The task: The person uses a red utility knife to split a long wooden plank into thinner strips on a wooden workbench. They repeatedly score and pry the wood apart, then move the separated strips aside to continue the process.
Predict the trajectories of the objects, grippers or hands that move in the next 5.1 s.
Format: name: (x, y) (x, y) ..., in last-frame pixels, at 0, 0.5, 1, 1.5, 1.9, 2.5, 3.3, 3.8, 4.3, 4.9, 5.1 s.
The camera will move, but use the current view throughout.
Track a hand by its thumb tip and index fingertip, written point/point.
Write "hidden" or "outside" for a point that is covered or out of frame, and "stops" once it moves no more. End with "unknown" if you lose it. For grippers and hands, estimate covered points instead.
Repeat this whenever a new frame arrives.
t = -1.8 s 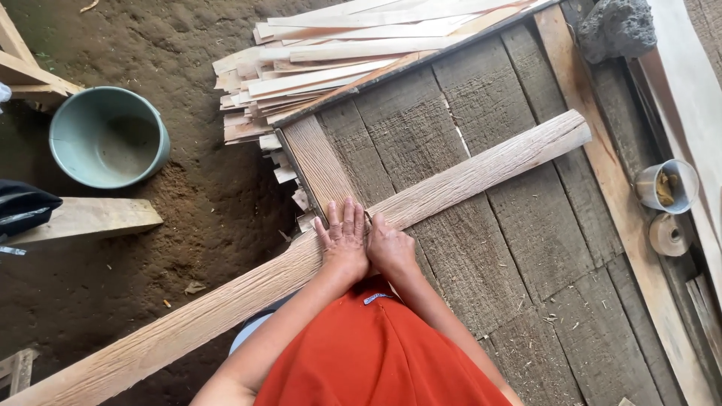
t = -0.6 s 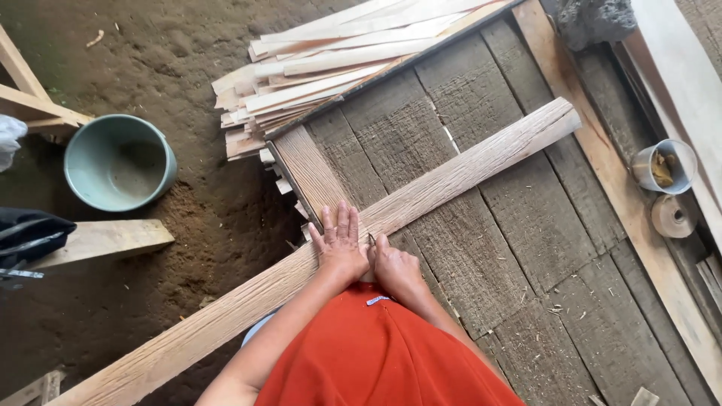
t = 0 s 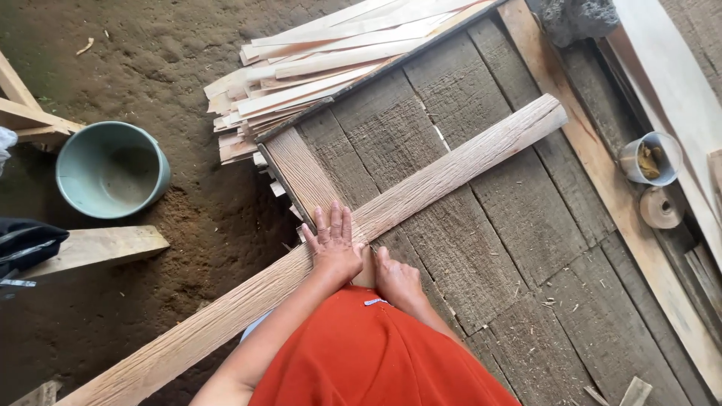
red utility knife: (373, 250) (358, 221) (359, 220) (365, 237) (368, 244) hidden hidden (405, 271) stops
long thin wooden strip: (271, 286) (273, 286) (274, 287) (272, 288) (270, 289) (275, 282) (330, 255) (335, 265) (332, 258) (321, 270) (311, 269)
short thin wooden strip: hidden hidden hidden hidden hidden hidden hidden hidden hidden (555, 87) (527, 97)
left hand: (362, 248)/(345, 212) (356, 245)/(345, 213) (355, 247)/(346, 212) (362, 248)/(346, 213) (362, 249)/(345, 213) (362, 249)/(346, 213) (360, 236)/(357, 230) (362, 269)/(356, 264) (370, 249)/(362, 251) (366, 238)/(352, 241) (356, 251)/(337, 247)
right hand: (377, 263)/(381, 265) (361, 233)/(366, 234) (363, 235)/(367, 231) (368, 246)/(373, 246) (372, 256)/(373, 256) (379, 269)/(386, 270) (397, 215)/(395, 212) (399, 210)/(387, 201) (400, 204)/(392, 194) (374, 212)/(382, 198) (379, 205)/(380, 194)

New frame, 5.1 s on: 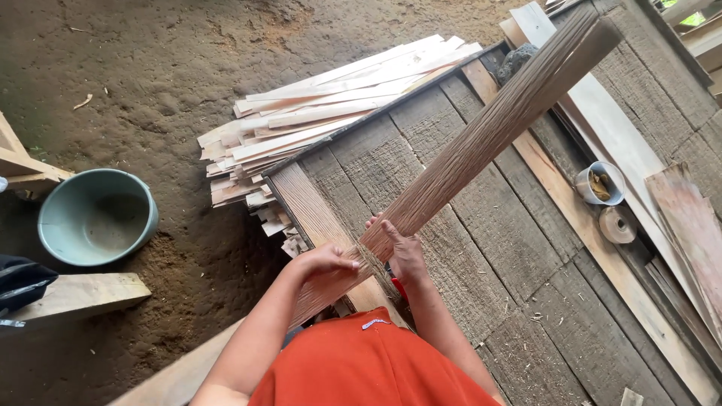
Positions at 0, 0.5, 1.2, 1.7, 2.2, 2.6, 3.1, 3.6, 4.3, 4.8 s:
red utility knife: (399, 288) (399, 288) (399, 288) (399, 288) (399, 288) (404, 293) (397, 266) (377, 215) (371, 216) (399, 204)
long thin wooden strip: (307, 302) (226, 335) (283, 189) (397, 147) (462, 215) (479, 227) stops
short thin wooden strip: (496, 130) (412, 170) (412, 170) (412, 170) (412, 170) (420, 164) (410, 157) (393, 132) (395, 123) (392, 121)
left hand: (357, 271)/(339, 269) (363, 270)/(361, 269) (419, 247)/(402, 250) (407, 243)/(410, 224) (453, 293)/(449, 279) (386, 230)/(379, 210) (363, 217)/(354, 182) (346, 188)/(340, 158) (348, 179)/(345, 154) (338, 179)/(346, 153)
right hand: (381, 221)/(380, 214) (374, 214)/(368, 236) (463, 257)/(457, 245) (436, 301)/(434, 267) (488, 277)/(493, 270) (396, 272)/(408, 249) (401, 217)/(397, 208) (370, 173)/(377, 161) (372, 166)/(374, 162) (371, 160)/(373, 152)

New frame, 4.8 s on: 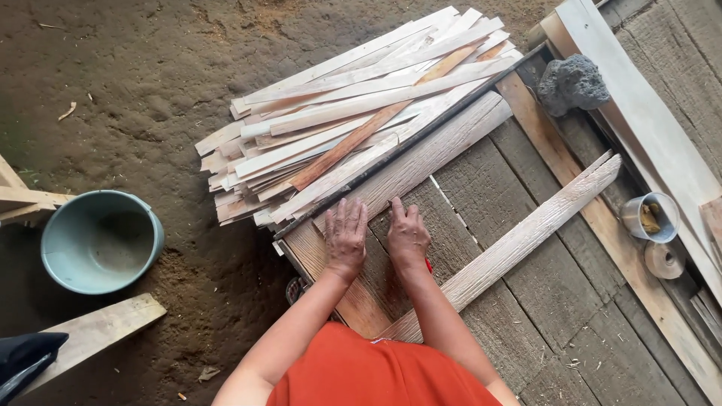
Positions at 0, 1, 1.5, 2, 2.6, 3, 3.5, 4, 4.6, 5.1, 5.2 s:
red utility knife: (426, 263) hidden hidden hidden hidden (410, 240) (397, 231) (450, 257) (493, 307) (496, 351) (498, 356)
long thin wooden strip: (508, 249) (508, 249) (508, 249) (508, 249) (508, 249) (508, 249) (508, 249) (508, 249) (497, 252) (489, 253) (485, 253)
left hand: (357, 235)/(365, 208) (356, 233)/(365, 202) (359, 233)/(371, 201) (358, 232)/(373, 202) (361, 231)/(372, 203) (363, 233)/(373, 204) (361, 226)/(370, 204) (412, 302)/(412, 288) (440, 353)/(432, 338) (455, 368)/(449, 336) (453, 364)/(446, 340)
right hand: (393, 214)/(395, 203) (391, 210)/(393, 197) (411, 205)/(411, 196) (413, 203)/(415, 185) (413, 203)/(415, 184) (399, 222)/(403, 210) (387, 236)/(390, 223) (437, 256)/(447, 247) (472, 299)/(486, 293) (482, 325)/(504, 319) (483, 333)/(496, 328)

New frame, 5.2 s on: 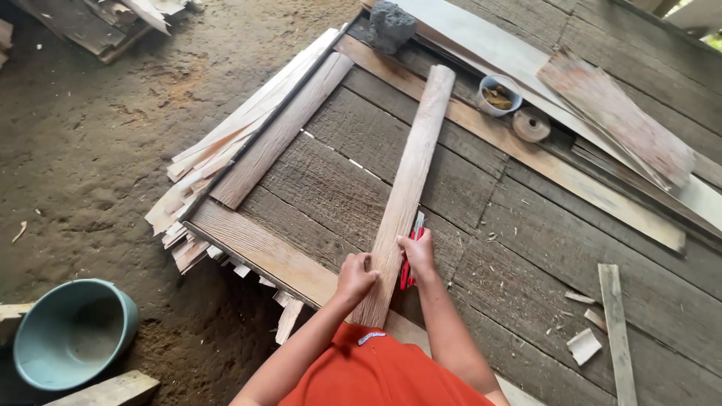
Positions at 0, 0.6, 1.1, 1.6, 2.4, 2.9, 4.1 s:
red utility knife: (412, 248) (437, 318) outside outside outside outside outside
long thin wooden strip: (407, 192) (409, 214) (415, 294) (624, 394) outside outside outside
left hand: (380, 274)/(370, 258) (391, 317)/(394, 306) (420, 379)/(422, 367) outside outside outside outside
right hand: (399, 239)/(411, 232) (413, 311)/(422, 297) outside outside outside outside outside

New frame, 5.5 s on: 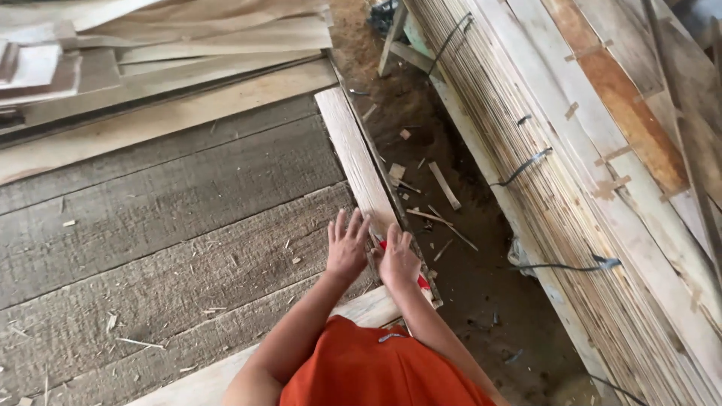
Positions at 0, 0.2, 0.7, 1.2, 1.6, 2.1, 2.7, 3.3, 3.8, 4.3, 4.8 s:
red utility knife: (395, 257) (393, 258) (388, 246) (393, 252) (399, 260) (400, 265) (397, 266) (394, 266) (400, 275) (398, 275) (406, 284)
left hand: (362, 248)/(370, 220) (368, 238)/(371, 210) (372, 233)/(370, 201) (375, 227)/(371, 198) (378, 225)/(370, 199) (379, 225)/(371, 198) (378, 223)/(369, 198) (379, 223)/(368, 197) (379, 224)/(368, 197) (378, 224)/(368, 197) (377, 225)/(380, 205)
right hand: (374, 255)/(394, 230) (372, 252)/(392, 228) (375, 243)/(387, 223) (381, 252)/(390, 228) (383, 259)/(395, 234) (384, 262)/(396, 237) (385, 265)/(394, 239) (384, 265)/(392, 241) (387, 274)/(398, 251) (385, 270)/(395, 250) (394, 280)/(401, 264)

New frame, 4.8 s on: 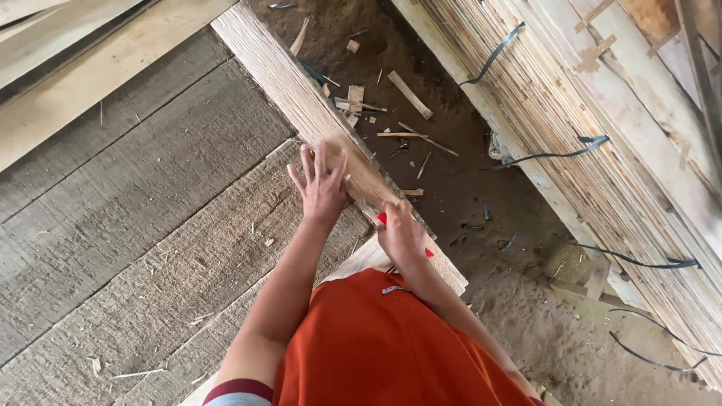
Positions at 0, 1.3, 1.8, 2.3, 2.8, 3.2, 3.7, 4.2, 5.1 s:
red utility knife: (394, 228) (392, 217) (393, 222) (396, 254) (373, 248) (370, 250) (395, 259) (388, 253) (386, 250)
left hand: (345, 176)/(342, 151) (371, 196)/(350, 158) (370, 194)/(348, 158) (370, 201)/(374, 181) (374, 204)/(375, 179) (377, 207)/(376, 178) (379, 208)/(377, 179) (383, 215)/(377, 176) (384, 214)/(376, 179)
right hand: (380, 228)/(383, 208) (392, 225)/(392, 223) (388, 227)/(391, 227) (392, 243)/(396, 247) (371, 255)/(370, 241) (369, 257)/(370, 236) (396, 238)/(400, 242) (392, 230)/(395, 234) (390, 225)/(393, 229)

